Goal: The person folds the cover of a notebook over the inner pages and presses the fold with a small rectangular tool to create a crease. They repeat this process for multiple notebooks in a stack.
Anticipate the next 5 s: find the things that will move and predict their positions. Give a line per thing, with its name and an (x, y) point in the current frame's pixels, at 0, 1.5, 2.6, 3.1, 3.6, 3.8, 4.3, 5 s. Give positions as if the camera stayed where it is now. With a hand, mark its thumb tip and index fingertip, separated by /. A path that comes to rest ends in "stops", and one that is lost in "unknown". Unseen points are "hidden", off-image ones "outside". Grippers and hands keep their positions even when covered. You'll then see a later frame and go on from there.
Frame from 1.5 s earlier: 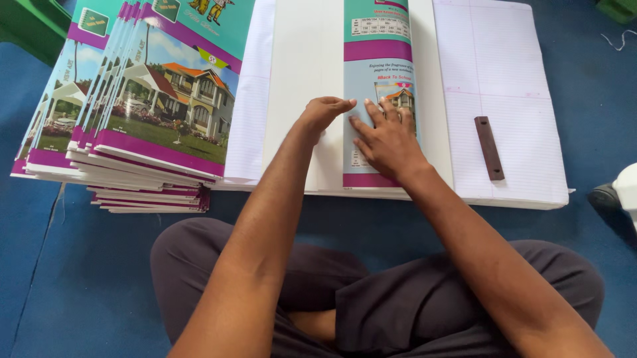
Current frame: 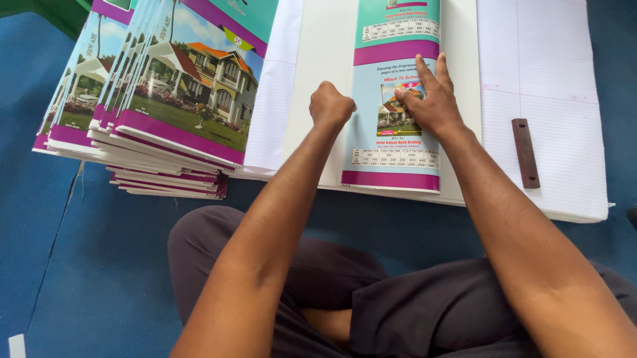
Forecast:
brown rectangular creasing tool: (526, 153) (526, 153) (526, 153) (526, 153) (526, 153) (526, 153) (526, 153) (514, 146)
teal and purple notebook cover with pages: (396, 75) (402, 80) (396, 87) (391, 87) (389, 87) (388, 85) (390, 83) (378, 79)
left hand: (352, 106)/(338, 101) (352, 100)/(358, 93) (362, 120)/(381, 86) (363, 111)/(376, 93) (359, 114)/(373, 94) (356, 114)/(371, 93) (379, 131)/(371, 90) (359, 128)/(360, 87)
right hand: (397, 92)/(418, 57) (395, 100)/(420, 64) (403, 98)/(411, 62) (396, 103)/(403, 71) (394, 102)/(418, 65) (394, 101)/(418, 65) (424, 86)/(430, 58) (498, 118)/(511, 128)

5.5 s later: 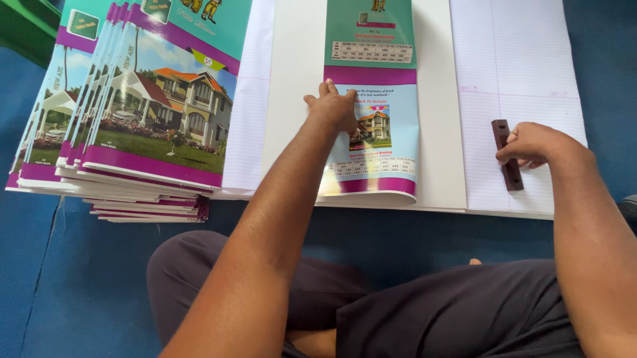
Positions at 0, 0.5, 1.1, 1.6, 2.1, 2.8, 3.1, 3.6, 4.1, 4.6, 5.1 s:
brown rectangular creasing tool: (508, 155) (474, 111) (415, 115) (410, 86) (412, 56) (417, 23) (416, 14) (421, 1) (419, 11) (415, 32) (415, 51)
teal and purple notebook cover with pages: (371, 83) (371, 83) (377, 86) (375, 88) (377, 96) (382, 109) (384, 114) (388, 121) (386, 119) (380, 108) (378, 98)
left hand: (354, 137)/(353, 92) (354, 132)/(354, 92) (361, 140)/(358, 91) (359, 141)/(363, 100) (368, 138)/(367, 108) (379, 152)/(371, 120) (381, 158)/(371, 125) (379, 174)/(375, 132) (373, 174)/(372, 130) (370, 153)/(369, 119) (366, 150)/(369, 109)
right hand: (499, 160)/(511, 161) (481, 124)/(475, 100) (437, 127)/(412, 117) (426, 98)/(408, 97) (424, 69)/(411, 70) (420, 36)/(420, 41) (422, 27)/(423, 32) (428, 16)/(428, 20) (438, 37)/(426, 18) (434, 52)/(423, 38) (432, 68)/(420, 51)

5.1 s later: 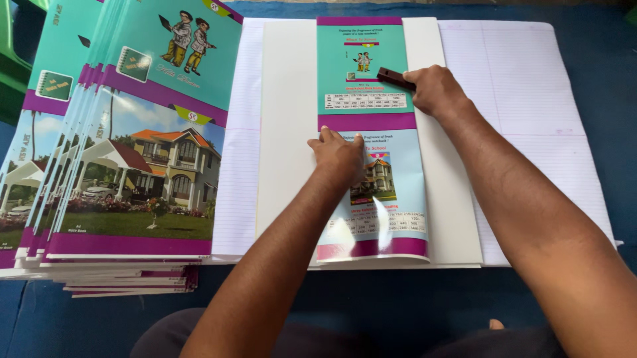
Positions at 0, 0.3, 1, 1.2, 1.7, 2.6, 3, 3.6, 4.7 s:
brown rectangular creasing tool: (401, 81) (400, 94) (399, 128) (401, 138) (404, 169) (396, 208) (395, 214) (394, 208) (466, 149)
teal and purple notebook cover with pages: (367, 123) (365, 118) (360, 109) (359, 107) (358, 107) (350, 104) (348, 100) (345, 96) (340, 101)
left hand: (359, 176)/(359, 134) (357, 167)/(356, 131) (347, 165)/(351, 121) (348, 163)/(350, 119) (349, 150)/(348, 119) (336, 155)/(337, 117) (338, 145)/(332, 132) (330, 143)/(329, 139) (388, 169)/(361, 137)
right hand: (418, 90)/(404, 74) (418, 103)/(402, 87) (417, 132)/(397, 117) (419, 141)/(398, 127) (421, 170)/(401, 158) (415, 204)/(397, 202) (409, 207)/(396, 206) (408, 204)/(389, 192) (461, 157)/(462, 146)

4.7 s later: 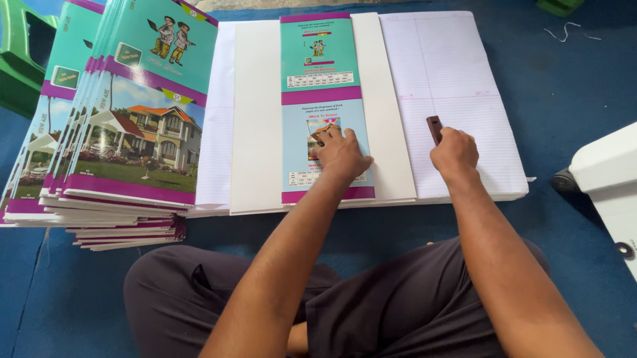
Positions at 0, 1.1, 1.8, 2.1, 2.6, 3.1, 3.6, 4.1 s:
brown rectangular creasing tool: (438, 136) (436, 153) stops
teal and purple notebook cover with pages: (322, 99) (321, 102) (307, 83) (280, 87) (225, 86) (192, 88) (173, 83) (171, 90)
left hand: (371, 162)/(345, 133) (361, 141)/(363, 131) (318, 116)/(323, 114) (274, 103)/(286, 87) (201, 104)/(208, 76) (161, 115)/(164, 89) (125, 124)/(133, 100) (126, 128)/(123, 106)
right hand: (441, 148)/(442, 138) (388, 153)/(408, 136) (388, 154)/(409, 146) (389, 155)/(411, 147) (394, 156)/(414, 151) (398, 154)/(419, 146) (400, 156)/(421, 142) (404, 158)/(423, 149)

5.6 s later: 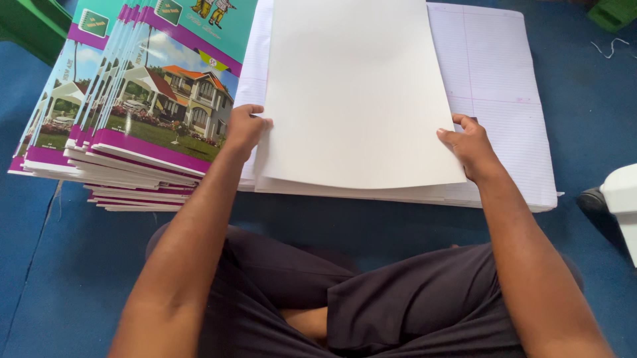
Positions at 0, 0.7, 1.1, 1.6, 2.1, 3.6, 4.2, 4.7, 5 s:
teal and purple notebook cover with pages: (356, 82) (379, 86) (386, 85) (383, 85) (384, 87) (361, 80) (359, 85) (356, 89) (354, 89)
left hand: (272, 123)/(262, 109) (294, 129)/(287, 111) (310, 134)/(301, 114) (316, 135)/(309, 117) (321, 130)/(328, 108) (343, 106)/(340, 114) (337, 116)/(318, 110) (322, 117)/(315, 109) (321, 117)/(315, 110)
right hand: (440, 131)/(443, 122) (467, 113)/(454, 105) (448, 109)/(450, 92) (436, 120)/(435, 93) (405, 130)/(413, 100) (385, 79)/(401, 47) (381, 91)/(398, 60) (375, 98)/(392, 66) (374, 99)/(392, 67)

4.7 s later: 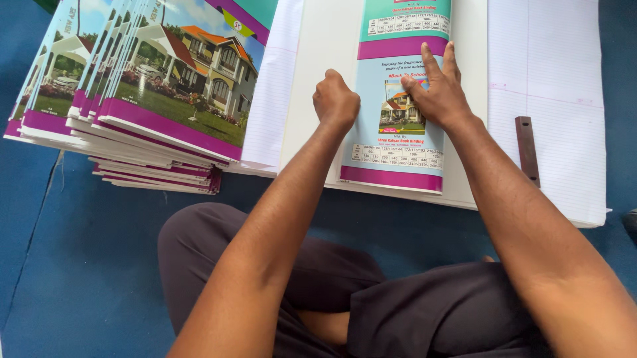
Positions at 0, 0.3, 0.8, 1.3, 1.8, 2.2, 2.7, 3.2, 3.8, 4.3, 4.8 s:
brown rectangular creasing tool: (527, 151) (527, 151) (527, 151) (527, 151) (527, 151) (527, 151) (527, 151) (527, 151) (517, 156) (512, 158) (501, 124)
teal and purple notebook cover with pages: (401, 70) (400, 70) (399, 69) (400, 70) (396, 75) (392, 82) (391, 87) (389, 84) (390, 82) (384, 79) (384, 77)
left hand: (344, 94)/(337, 86) (343, 95)/(337, 87) (342, 95)/(337, 87) (344, 93)/(341, 86) (361, 101)/(367, 95) (360, 116)/(365, 92) (359, 120)/(372, 78) (354, 126)/(371, 80) (368, 127)/(371, 79) (361, 116)/(364, 76) (364, 118)/(369, 78)
right hand: (403, 80)/(425, 46) (402, 80)/(425, 47) (400, 80)/(422, 47) (399, 82)/(423, 48) (406, 74)/(416, 54) (405, 82)/(420, 47) (400, 95)/(413, 64) (397, 93)/(410, 66) (459, 91)/(477, 73) (497, 140)/(519, 138) (495, 125)/(499, 107)

